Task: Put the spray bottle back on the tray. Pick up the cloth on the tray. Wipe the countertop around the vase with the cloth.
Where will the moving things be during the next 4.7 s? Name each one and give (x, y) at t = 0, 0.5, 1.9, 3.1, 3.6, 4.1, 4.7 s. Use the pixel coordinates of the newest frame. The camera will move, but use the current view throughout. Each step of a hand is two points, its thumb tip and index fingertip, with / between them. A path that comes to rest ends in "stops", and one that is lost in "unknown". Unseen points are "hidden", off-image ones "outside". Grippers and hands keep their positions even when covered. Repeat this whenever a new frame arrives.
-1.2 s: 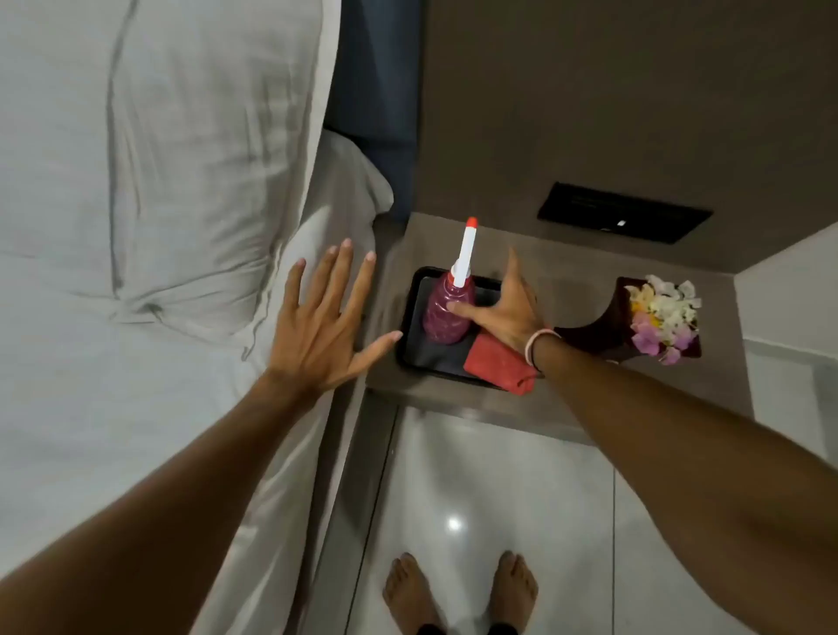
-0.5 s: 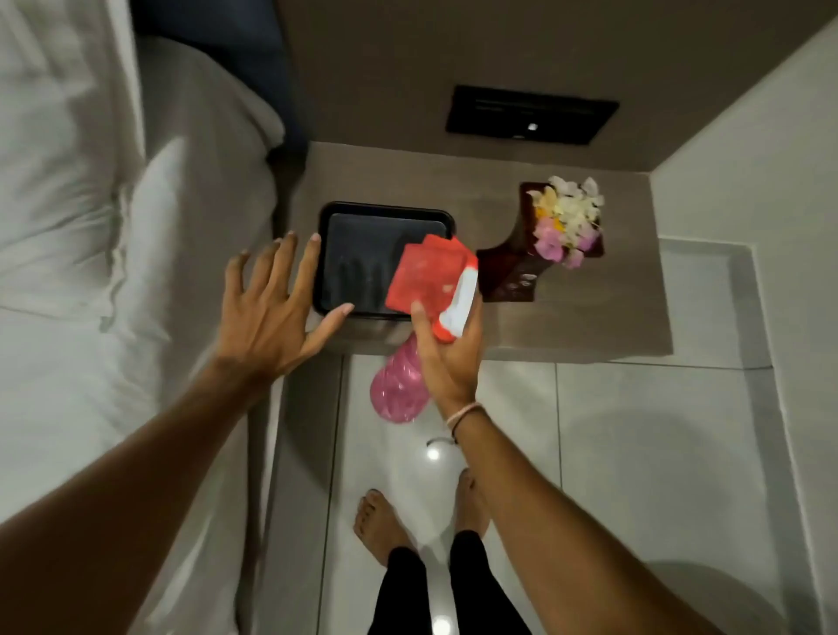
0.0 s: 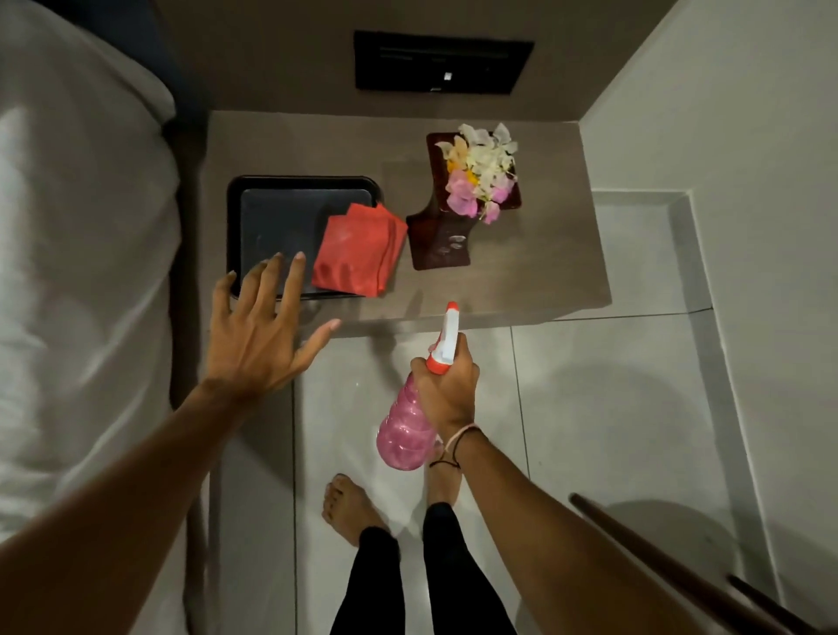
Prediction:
pink spray bottle: (419, 403) (346, 370) (254, 174) stops
red folded cloth: (359, 250) (359, 250) (362, 241) (484, 337) (510, 287) (445, 208) (467, 248)
left hand: (329, 321)/(288, 260) (258, 317)/(205, 256) (352, 264)/(334, 252) (500, 226)/(512, 165) (488, 140)/(508, 103) (486, 122)/(501, 88) (486, 133)/(502, 97)
right hand: (412, 359)/(429, 347) (324, 323)/(354, 275) (365, 251)/(381, 265) (505, 337)/(494, 326) (513, 288)/(520, 273) (441, 233)/(442, 197) (465, 286)/(481, 252)

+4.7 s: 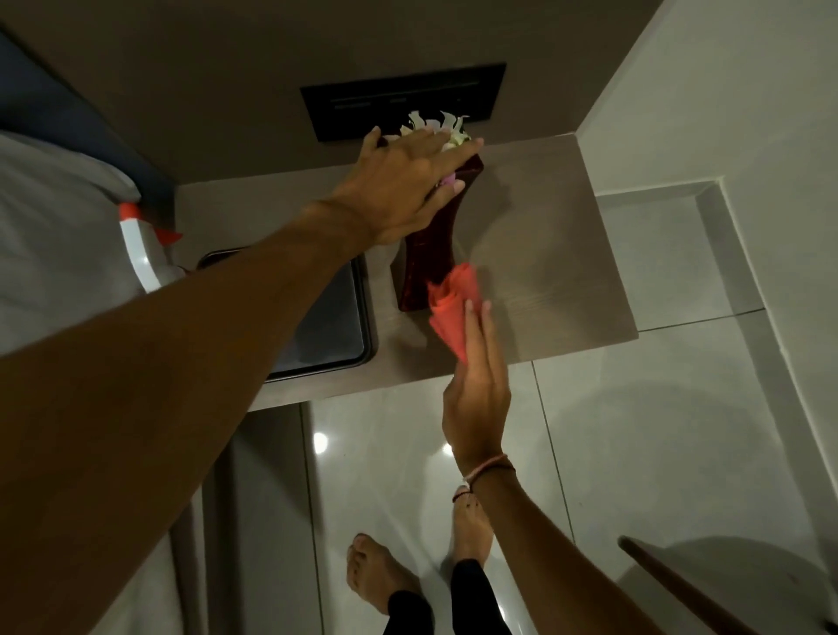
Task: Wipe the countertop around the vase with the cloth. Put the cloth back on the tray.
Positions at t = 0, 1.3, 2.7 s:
red folded cloth: (454, 308) (425, 319) (321, 322)
left hand: (454, 184)/(470, 137) (455, 182)/(469, 134) (306, 332)/(294, 303)
right hand: (455, 355)/(470, 312) (412, 357)/(404, 317) (355, 326)/(357, 305)

